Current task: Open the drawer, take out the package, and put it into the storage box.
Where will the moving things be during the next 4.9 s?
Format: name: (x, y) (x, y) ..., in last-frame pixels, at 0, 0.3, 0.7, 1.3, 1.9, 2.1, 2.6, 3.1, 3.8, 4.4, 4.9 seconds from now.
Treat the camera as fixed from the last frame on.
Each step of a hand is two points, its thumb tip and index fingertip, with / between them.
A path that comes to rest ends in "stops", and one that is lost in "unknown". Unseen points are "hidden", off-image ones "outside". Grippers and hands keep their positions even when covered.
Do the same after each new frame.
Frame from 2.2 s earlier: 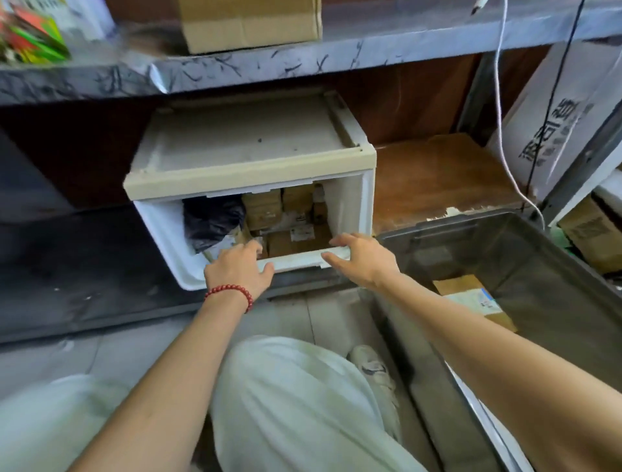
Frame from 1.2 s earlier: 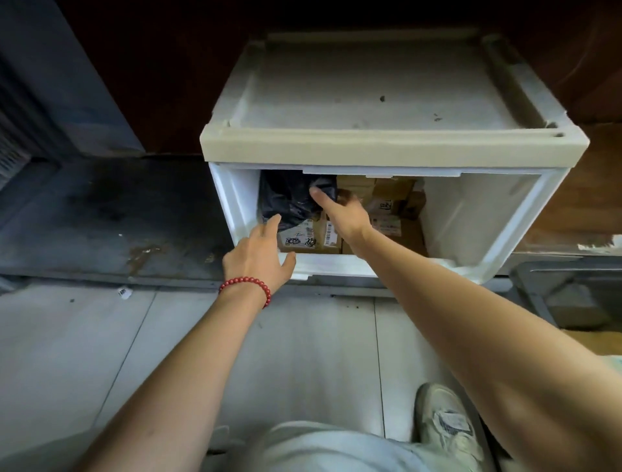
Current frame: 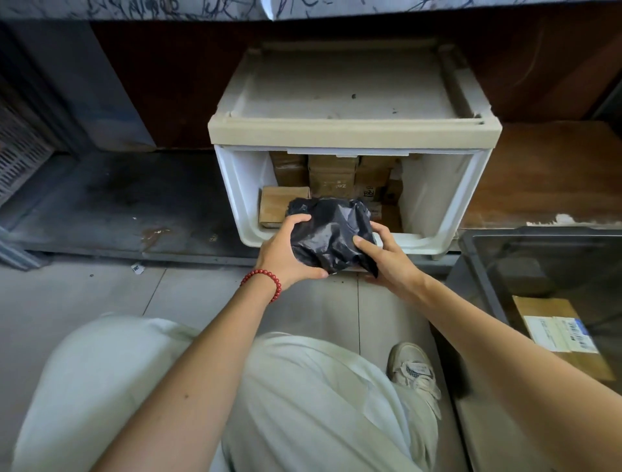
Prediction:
black plastic mailer bag: (331, 234) (341, 231) (350, 234) (391, 244) (614, 288) outside outside outside (610, 419) outside outside
left hand: (328, 272)/(311, 217) (338, 257)/(315, 214) (346, 246)/(316, 215) (388, 223)/(356, 211) outside/(558, 235) outside/(598, 270) outside outside (609, 337)/(594, 318) (431, 232)/(418, 213) (311, 228)/(301, 197)
right hand: (350, 236)/(356, 224) (345, 267)/(355, 227) (365, 229)/(377, 238) (398, 242)/(398, 232) outside outside outside outside outside (479, 247)/(484, 235) (363, 225)/(373, 209)

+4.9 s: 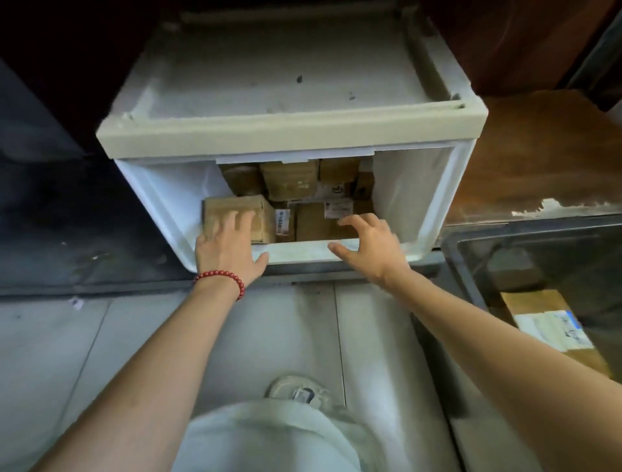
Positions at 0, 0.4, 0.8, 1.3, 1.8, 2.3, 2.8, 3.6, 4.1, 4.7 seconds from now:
cardboard box with scribbled label: (238, 218) (240, 219) (256, 213) (297, 216) (330, 265) (356, 279) (342, 282) (471, 238) outside outside
left hand: (266, 249)/(250, 211) (259, 247)/(224, 194) (256, 232)/(220, 182) (294, 248)/(256, 188) (349, 267)/(295, 213) (340, 243)/(312, 234) (329, 244)/(301, 262) (447, 180)/(428, 199) outside/(615, 245) outside
right hand: (328, 241)/(338, 217) (273, 240)/(279, 210) (273, 242)/(283, 204) (311, 250)/(324, 205) (362, 293)/(366, 242) (373, 315)/(387, 284) (402, 278)/(396, 271) (551, 271)/(539, 245) outside outside

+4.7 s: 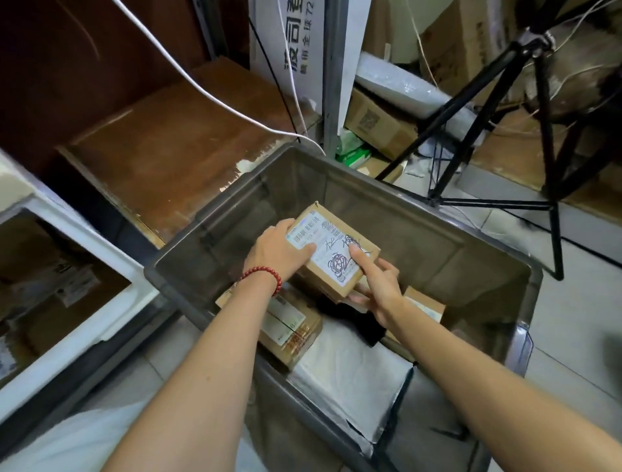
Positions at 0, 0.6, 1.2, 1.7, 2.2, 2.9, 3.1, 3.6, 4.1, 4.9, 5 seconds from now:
cardboard box with scribbled label: (330, 250) (311, 233) (306, 228) stops
small taped cardboard box with white label: (8, 358) (8, 358) (8, 358) (8, 358) (8, 358) (8, 358) outside outside outside (50, 361) (60, 362)
left hand: (312, 241)/(297, 220) (304, 252)/(293, 229) (285, 255)/(274, 242) (129, 310)/(122, 299) outside outside outside outside outside outside outside
right hand: (348, 253)/(372, 261) (323, 245)/(339, 245) (312, 251)/(319, 233) (187, 282)/(199, 266) (16, 359)/(34, 331) (17, 357)/(32, 328) (2, 369)/(18, 343) outside outside (37, 390)/(76, 340) (50, 401)/(90, 347)

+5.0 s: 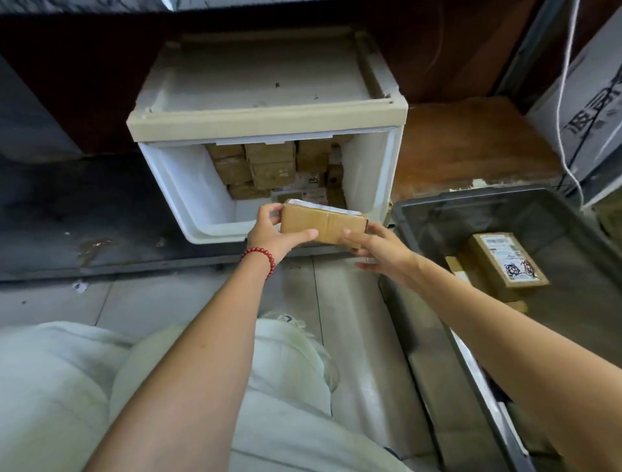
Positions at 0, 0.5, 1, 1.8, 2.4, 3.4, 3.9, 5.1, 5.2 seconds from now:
small taped cardboard box with white label: (324, 223) (331, 218) (345, 207) (486, 250) (484, 303) (459, 273) (469, 287) (447, 276) (448, 277)
left hand: (316, 232)/(284, 206) (303, 206)/(290, 202) (327, 211)/(303, 189) (483, 234)/(464, 207) (480, 248)/(481, 233) (451, 260)/(456, 246) (448, 265)/(465, 252) (422, 271)/(434, 251) (428, 273)/(434, 257)
right hand: (341, 232)/(354, 224) (360, 214)/(370, 228) (376, 207)/(388, 213) (527, 259)/(540, 249) (503, 307)/(526, 313) (469, 278)/(493, 287) (471, 293)/(499, 302) (449, 291)/(476, 290) (446, 292)/(479, 291)

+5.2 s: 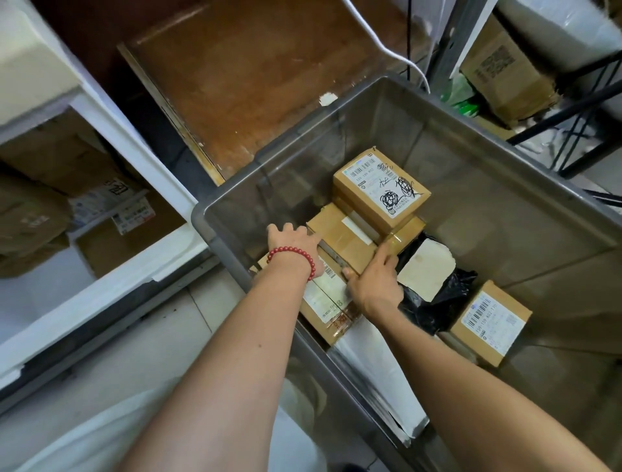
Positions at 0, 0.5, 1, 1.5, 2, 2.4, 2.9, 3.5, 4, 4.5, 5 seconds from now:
flat cardboard box with small label: (129, 234) (129, 234) (129, 234) (129, 234) (129, 234) (129, 234) (116, 241) (61, 269) (37, 397) (34, 432) (192, 338)
left hand: (314, 258)/(316, 228) (289, 225)/(274, 200) (4, 366)/outside outside (83, 273)/(54, 270) (97, 258)/(55, 251) (100, 261)/(76, 270) (15, 279)/outside (4, 425)/outside outside (150, 357)/(74, 304)
right hand: (345, 267)/(379, 245) (367, 253)/(392, 227) (123, 310)/(160, 244) (62, 326)/(98, 263) (112, 248)/(136, 221) (139, 240)/(160, 205) (142, 230)/(160, 223) (97, 242)/(128, 236) (94, 370)/(167, 278) (161, 316)/(199, 291) (267, 287)/(317, 237)

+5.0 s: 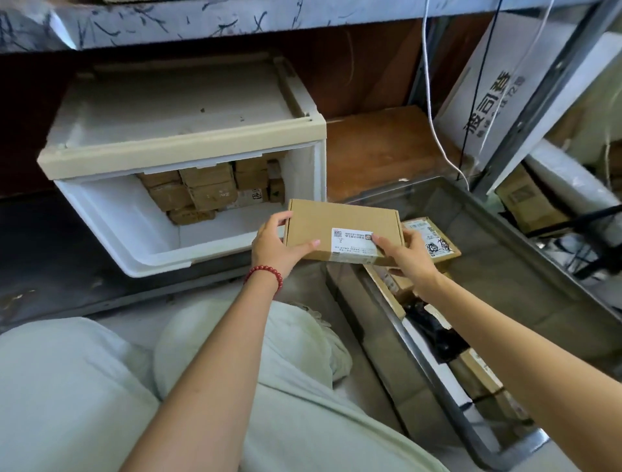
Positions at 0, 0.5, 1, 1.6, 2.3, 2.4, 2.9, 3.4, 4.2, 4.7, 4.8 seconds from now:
flat cardboard box with small label: (344, 233) (426, 259) (452, 320) (416, 367) (426, 362) (426, 362) (426, 362) hidden hidden hidden hidden
left hand: (319, 239)/(291, 212) (383, 240)/(383, 216) (433, 292)/(430, 269) (407, 266)/(406, 263) (374, 247)/(375, 235) (363, 249)/(362, 236) (303, 235)/(294, 227) (245, 249)/(232, 227) (209, 213)/(194, 187) (216, 208)/(196, 183) (217, 208)/(197, 183)
right hand: (372, 233)/(394, 229) (457, 264)/(464, 269) (449, 303)/(451, 293) (419, 357)/(425, 348) (420, 320)/(428, 306) (410, 305)/(418, 297) (343, 242)/(349, 231) (275, 232)/(282, 216) (227, 208)/(225, 185) (220, 203)/(222, 183) (220, 201)/(223, 182)

